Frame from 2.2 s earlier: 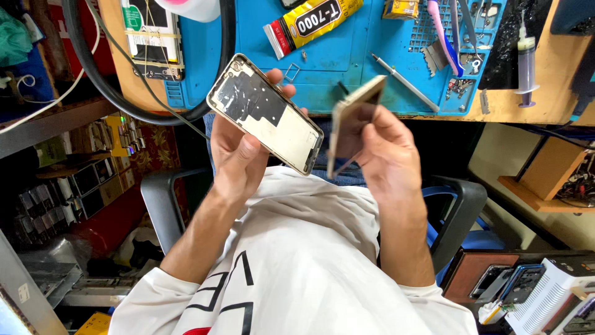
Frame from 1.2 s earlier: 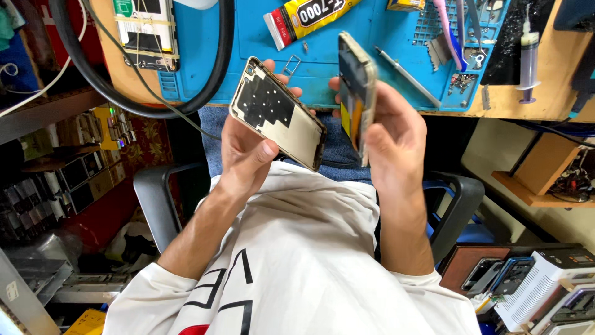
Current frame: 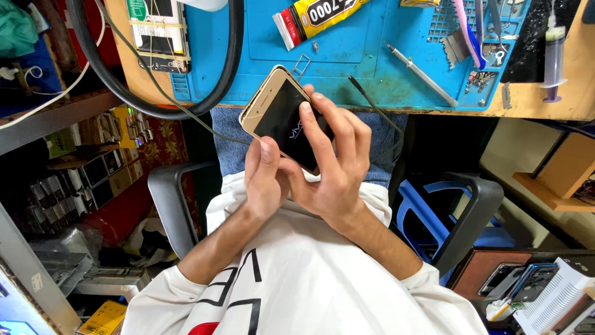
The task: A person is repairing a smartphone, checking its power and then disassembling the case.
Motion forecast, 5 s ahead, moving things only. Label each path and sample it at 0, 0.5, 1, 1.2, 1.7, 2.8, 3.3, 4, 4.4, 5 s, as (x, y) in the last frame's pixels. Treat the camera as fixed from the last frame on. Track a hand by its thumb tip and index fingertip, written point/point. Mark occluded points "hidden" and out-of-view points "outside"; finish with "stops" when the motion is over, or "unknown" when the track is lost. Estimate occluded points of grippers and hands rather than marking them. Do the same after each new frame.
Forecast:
gold Vivo smartphone body: (288, 121) (286, 126) (292, 147) (300, 153) (305, 144) (302, 151) (296, 153) (306, 162) (301, 159) (300, 161)
gold phone back cover: (285, 119) (284, 124) (292, 140) (301, 150) (305, 139) (301, 148) (295, 151) (306, 159) (301, 156) (300, 158)
left hand: (270, 143)/(286, 130) (270, 132)/(282, 111) (285, 148)/(274, 108) (295, 150)/(297, 142) (286, 150)/(289, 133) (290, 152)/(299, 148) (286, 153)/(294, 145) (297, 163)/(301, 153) (290, 159)/(296, 154) (290, 158)/(303, 155)
right hand: (280, 154)/(303, 108) (281, 148)/(303, 109) (301, 150)/(306, 145) (301, 153)/(303, 150) (318, 144)/(325, 124) (310, 147)/(310, 140) (298, 147)/(299, 141) (307, 157)/(308, 152) (307, 156)/(311, 149) (300, 152)/(302, 160)

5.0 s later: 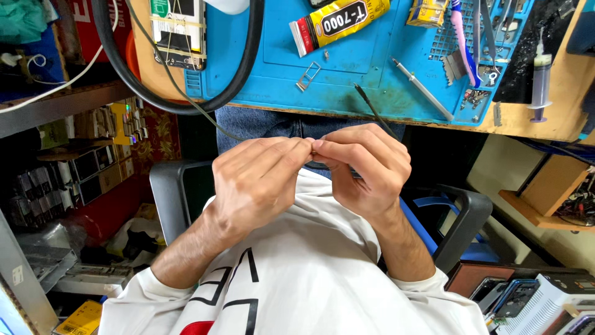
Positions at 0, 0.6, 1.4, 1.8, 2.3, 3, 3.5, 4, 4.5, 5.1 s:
gold Vivo smartphone body: (311, 153) (329, 104) (318, 97) (325, 98) (330, 102) (298, 93) (295, 104) (307, 126) (308, 118) (315, 114)
gold phone back cover: (311, 150) (329, 102) (318, 95) (325, 96) (330, 100) (306, 90) (301, 102) (312, 127) (311, 118) (318, 113)
left hand: (302, 150)/(314, 148) (330, 101)/(334, 98) (307, 97)/(307, 90) (336, 94)/(335, 93) (340, 101)/(340, 98) (312, 92)/(230, 39) (321, 110)/(270, 41) (309, 119)/(310, 68) (337, 118)/(312, 52) (345, 119)/(337, 50)
right hand: (314, 143)/(313, 151) (335, 100)/(337, 96) (349, 96)/(352, 90) (347, 97)/(350, 98) (354, 101)/(354, 94) (346, 143)/(347, 121) (339, 149)/(320, 123) (329, 113)/(322, 106) (339, 91)/(326, 72) (351, 95)/(338, 77)

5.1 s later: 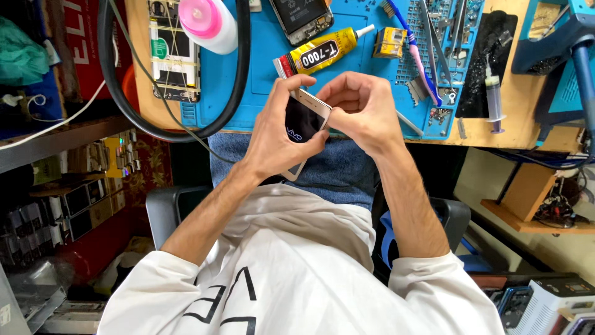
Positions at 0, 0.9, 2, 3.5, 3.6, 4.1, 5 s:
gold Vivo smartphone body: (299, 131) (309, 133) (284, 106) (264, 122) (264, 122) (262, 118) (263, 116)
gold phone back cover: (301, 130) (311, 132) (289, 105) (283, 111) (283, 111) (278, 108) (277, 109)
silver precision screwdriver: (405, 120) (405, 120) (405, 120) (405, 120) (405, 120) (405, 120) (335, 159)
left hand: (326, 134)/(314, 76) (318, 156)/(319, 92) (292, 85)/(269, 56) (235, 97)/(259, 48) (235, 97)/(260, 48) (234, 94)/(257, 48) (271, 81)/(264, 52)
right hand: (329, 114)/(317, 98) (333, 125)/(320, 124) (317, 151)/(298, 121) (324, 170)/(309, 170) (323, 172)/(309, 172) (315, 167)/(301, 166) (351, 141)/(351, 141)

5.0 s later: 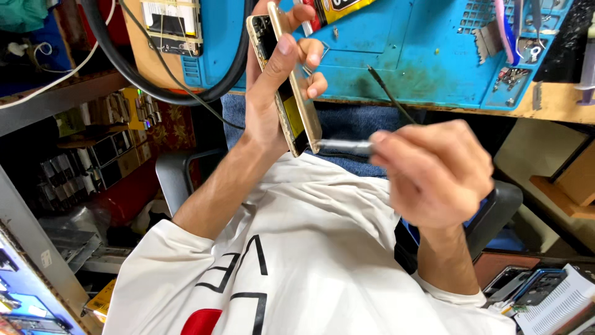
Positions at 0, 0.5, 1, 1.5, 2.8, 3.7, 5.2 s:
gold Vivo smartphone body: (279, 88) (284, 89) (282, 90) (279, 93) (271, 90) (261, 92) (299, 78)
gold phone back cover: (297, 79) (303, 78) (301, 79) (300, 81) (294, 80) (283, 81) (304, 76)
silver precision screwdriver: (367, 148) (348, 151) (342, 154) (335, 159) (361, 185) (433, 43) (435, 57)
left hand: (290, 42)/outside (289, 40)/(290, 4) (284, 40)/(300, 17) (279, 41)/(287, 19) (266, 33)/(278, 10) (247, 34)/(279, 11) (331, 88)/outside
right hand: (392, 131)/(392, 130) (368, 141)/(350, 145) (371, 148)/(346, 148) (347, 157)/(341, 152) (355, 194)/(371, 169) (439, 60)/(437, 36) (343, 142)/(347, 94)

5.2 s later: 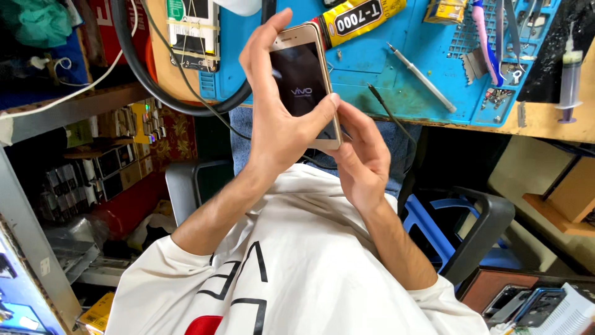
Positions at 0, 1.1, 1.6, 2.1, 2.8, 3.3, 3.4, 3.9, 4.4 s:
gold Vivo smartphone body: (304, 87) (301, 107) (299, 96) (308, 88) (306, 97) (302, 101) (297, 101) (295, 119) (294, 124)
gold phone back cover: (309, 86) (312, 99) (312, 87) (311, 84) (308, 93) (304, 97) (300, 98) (297, 115) (295, 119)
left hand: (332, 96)/(283, 19) (326, 118)/(307, 44) (321, 102)/(287, 45) (302, 89)/(275, 48) (286, 116)/(259, 66) (277, 113)/(252, 75) (272, 114)/(248, 77) (267, 123)/(248, 96) (261, 108)/(254, 85)
right hand: (342, 145)/(345, 104) (321, 116)/(321, 98) (335, 128)/(329, 111) (317, 119)/(342, 80) (320, 129)/(329, 90) (320, 132)/(318, 92) (316, 132)/(315, 94) (313, 149)/(310, 109) (316, 144)/(311, 117)

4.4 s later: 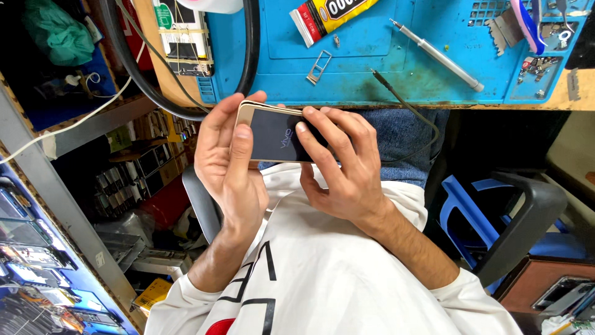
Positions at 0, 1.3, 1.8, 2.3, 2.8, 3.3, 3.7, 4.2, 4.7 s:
gold Vivo smartphone body: (282, 137) (309, 147) (310, 138) (333, 139) (318, 132) (325, 105) (329, 108) (325, 111) (289, 117)
gold phone back cover: (283, 131) (309, 140) (312, 127) (333, 133) (318, 126) (325, 100) (329, 104) (326, 100) (289, 113)
left hand: (241, 126)/(236, 100) (295, 144)/(291, 128) (292, 134)/(294, 130) (320, 140)/(324, 128) (286, 129)/(291, 100) (301, 102)/(298, 97) (312, 108)/(319, 96) (297, 111)/(302, 105) (265, 124)/(262, 106)
right hand: (311, 154)/(300, 128) (325, 136)/(331, 133) (334, 138)/(347, 116) (333, 136)/(341, 124) (337, 127)/(341, 117) (345, 99)/(349, 90) (346, 106)/(356, 92) (356, 113)/(367, 97) (335, 112)/(350, 82)

